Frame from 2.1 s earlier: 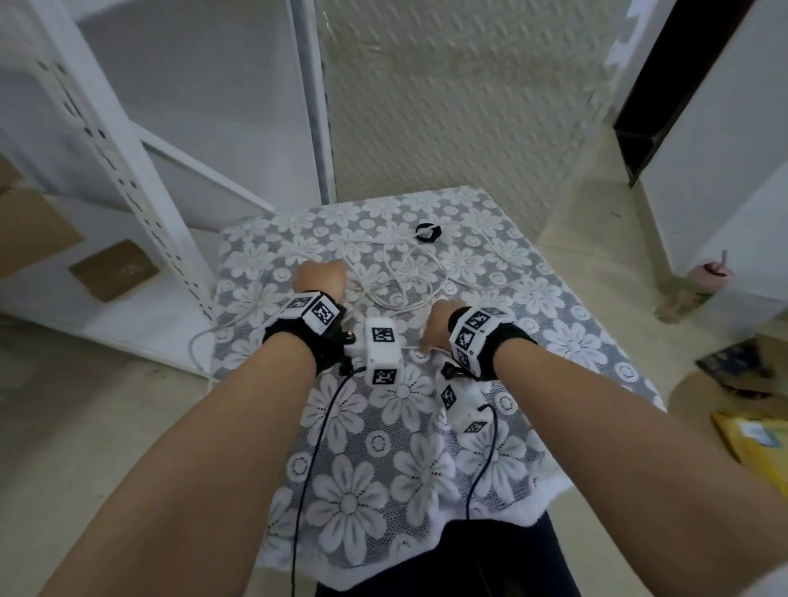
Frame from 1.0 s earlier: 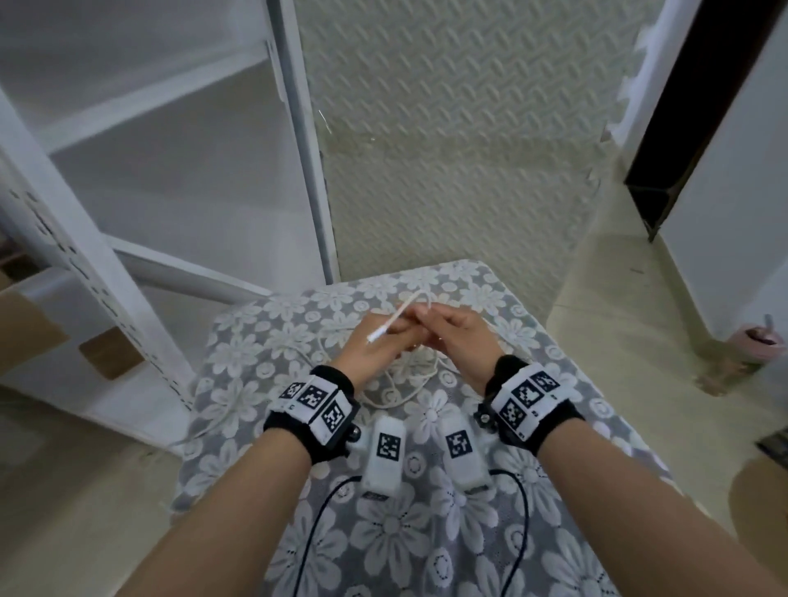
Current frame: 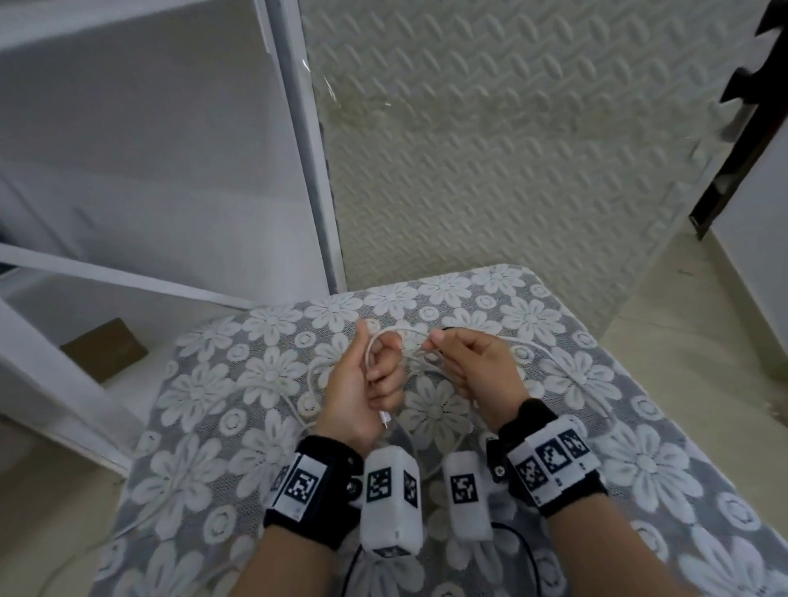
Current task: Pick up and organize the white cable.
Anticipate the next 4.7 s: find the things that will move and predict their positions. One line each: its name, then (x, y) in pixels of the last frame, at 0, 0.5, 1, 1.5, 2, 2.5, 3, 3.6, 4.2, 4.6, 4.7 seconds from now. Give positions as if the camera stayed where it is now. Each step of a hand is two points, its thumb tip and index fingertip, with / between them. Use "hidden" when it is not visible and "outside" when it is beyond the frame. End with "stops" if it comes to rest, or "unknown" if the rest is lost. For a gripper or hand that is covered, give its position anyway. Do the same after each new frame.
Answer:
white cable: (412, 357) (407, 368) (393, 382) (406, 367) (402, 378) (386, 364) (392, 378) (392, 392) (392, 413) (400, 391) (397, 386)
left hand: (364, 320)/(398, 345) (359, 321)/(373, 337) (316, 320)/(329, 318) (341, 318)/(359, 328) (334, 311)/(357, 322) (288, 306)/(318, 322) (329, 307)/(362, 323) (381, 316)/(411, 328) (395, 320)/(426, 337) (388, 326)/(409, 350) (377, 323)/(398, 350)
right hand: (435, 330)/(427, 351) (427, 330)/(417, 349) (421, 346)/(424, 369) (421, 348)/(428, 374) (425, 340)/(424, 365) (438, 344)/(428, 361) (419, 362)/(409, 363) (406, 371)/(398, 378) (395, 365)/(384, 373) (398, 370)/(400, 364) (404, 368)/(405, 362)

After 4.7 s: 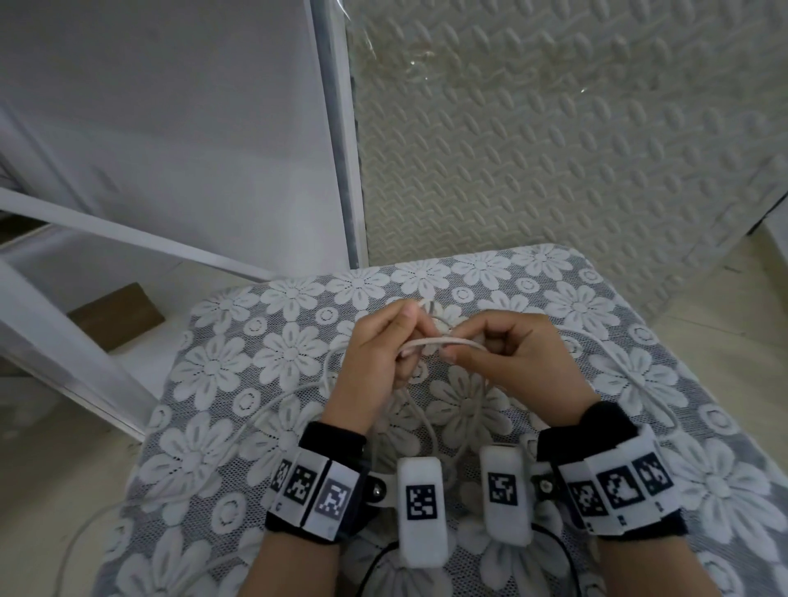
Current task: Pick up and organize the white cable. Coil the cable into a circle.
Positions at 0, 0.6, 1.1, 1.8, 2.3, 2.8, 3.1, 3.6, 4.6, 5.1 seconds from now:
white cable: (433, 375) (442, 359) (443, 355) (452, 354) (452, 363) (454, 370) (471, 415) hidden outside (629, 574)
left hand: (413, 303)/(436, 335) (386, 298)/(410, 334) (396, 283)/(410, 319) (383, 282)/(388, 321) (401, 302)/(420, 333) (414, 305)/(420, 330) (425, 325)/(432, 387) unknown
right hand: (444, 356)/(444, 349) (500, 297)/(499, 280) (467, 301)/(464, 329) (507, 304)/(504, 312) (500, 306)/(496, 313) (493, 303)/(489, 311) (491, 330)/(493, 343) unknown

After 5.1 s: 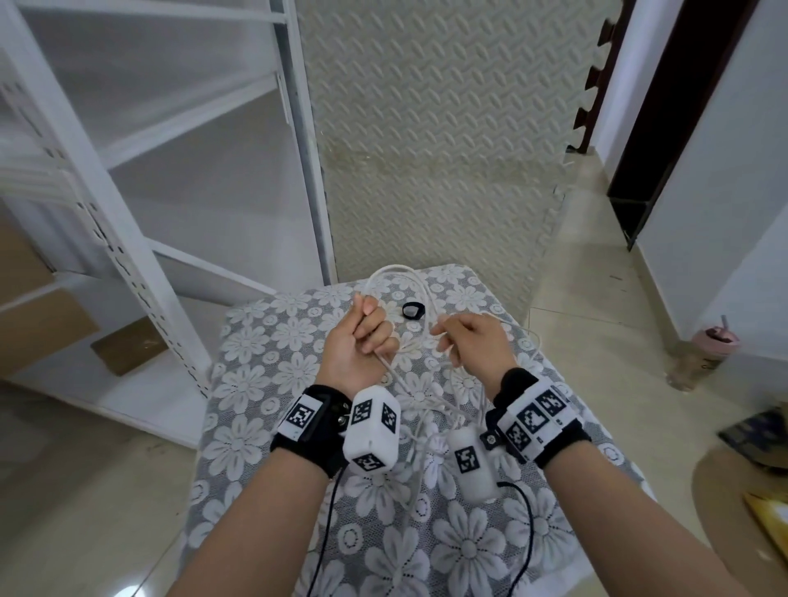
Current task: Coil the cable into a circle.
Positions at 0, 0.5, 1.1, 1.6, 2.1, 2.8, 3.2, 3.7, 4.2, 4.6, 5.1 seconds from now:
white cable: (416, 338) (410, 341) (405, 344) (407, 381) (402, 368) (376, 347) (381, 331) (389, 341) (390, 362) (394, 374) (400, 392)
left hand: (359, 295)/(369, 312) (357, 296)/(361, 306) (348, 293)/(353, 314) (372, 317)/(381, 353) (360, 311)/(357, 336) (306, 299)/(311, 319) (317, 280)/(327, 301) (326, 312)/(342, 329) (340, 306)/(382, 348) (366, 321)/(359, 344) (370, 324)/(390, 355)
right hand: (446, 318)/(433, 334) (433, 315)/(413, 326) (426, 310)/(406, 320) (409, 328)/(404, 343) (426, 317)/(411, 340) (421, 326)/(414, 342) (396, 319)/(390, 359) (391, 318)/(395, 316) (409, 323)/(403, 339) (400, 328)/(401, 341) (399, 337)/(403, 353)

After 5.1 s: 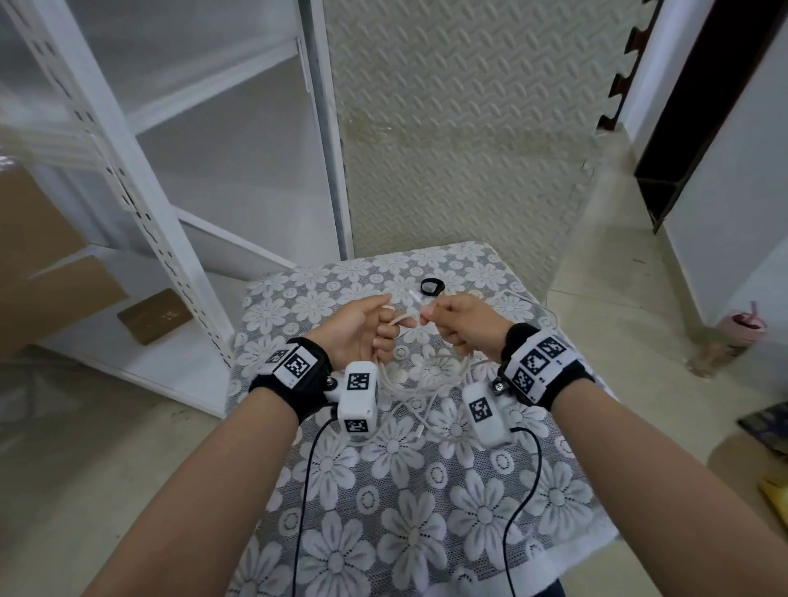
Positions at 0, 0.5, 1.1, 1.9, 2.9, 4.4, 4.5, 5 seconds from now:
white cable: (421, 363) (417, 367) (423, 342) (417, 337) (419, 342) (422, 308) (425, 314) (425, 325)
left hand: (392, 296)/(411, 326) (410, 311)/(407, 330) (386, 282)/(376, 307) (386, 277)/(375, 305) (396, 278)/(390, 314) (385, 247)/(376, 276) (397, 258)/(384, 285) (398, 267)/(385, 295)
right hand: (421, 309)/(425, 325) (405, 320)/(412, 338) (435, 283)/(430, 304) (430, 283)/(428, 309) (428, 291)/(432, 311) (453, 264)/(440, 262) (441, 248)/(422, 269) (434, 253)/(441, 292)

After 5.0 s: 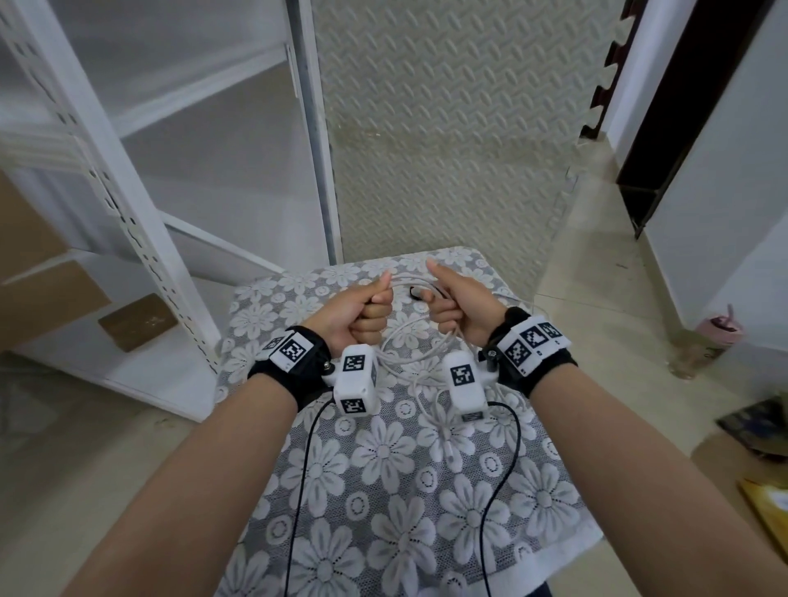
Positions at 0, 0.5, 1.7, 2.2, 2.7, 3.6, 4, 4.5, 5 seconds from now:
white cable: (414, 330) (410, 323) (409, 331) (401, 320) (400, 322) (395, 300) (403, 315) (403, 342) (403, 334)
left hand: (387, 272)/(374, 300) (372, 260)/(379, 300) (387, 264)/(379, 289) (366, 261)/(364, 287) (356, 265)/(355, 289) (342, 263)/(352, 288) (360, 284)/(365, 304) (374, 287)/(389, 304) (363, 284)/(356, 308)
right hand: (422, 259)/(430, 296) (438, 265)/(446, 285) (424, 258)/(432, 291) (422, 264)/(431, 290) (411, 286)/(420, 305) (414, 293)/(411, 285) (423, 282)/(412, 285) (410, 298)/(410, 303) (422, 278)/(422, 295)

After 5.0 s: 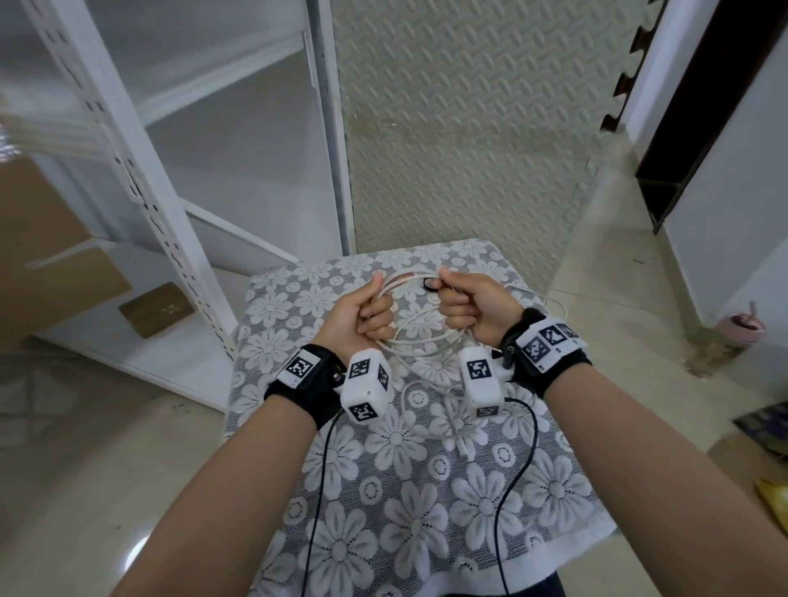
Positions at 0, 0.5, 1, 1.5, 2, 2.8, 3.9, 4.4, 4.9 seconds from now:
white cable: (419, 322) (416, 324) (408, 314) (413, 321) (422, 359) (417, 370) (414, 347) (414, 333) (416, 347)
left hand: (379, 272)/(373, 295) (395, 265)/(408, 283) (356, 256)/(414, 256) (381, 270)/(423, 273) (431, 295)/(430, 330) (427, 312)/(422, 332) (405, 290)/(384, 310) (391, 274)/(375, 302) (403, 287)/(388, 309)
right hand: (439, 268)/(438, 284) (429, 272)/(433, 292) (432, 270)/(428, 292) (434, 265)/(436, 285) (414, 281)/(423, 317) (415, 268)/(398, 290) (403, 304)/(415, 316) (427, 277)/(429, 297) (417, 286)/(422, 311)

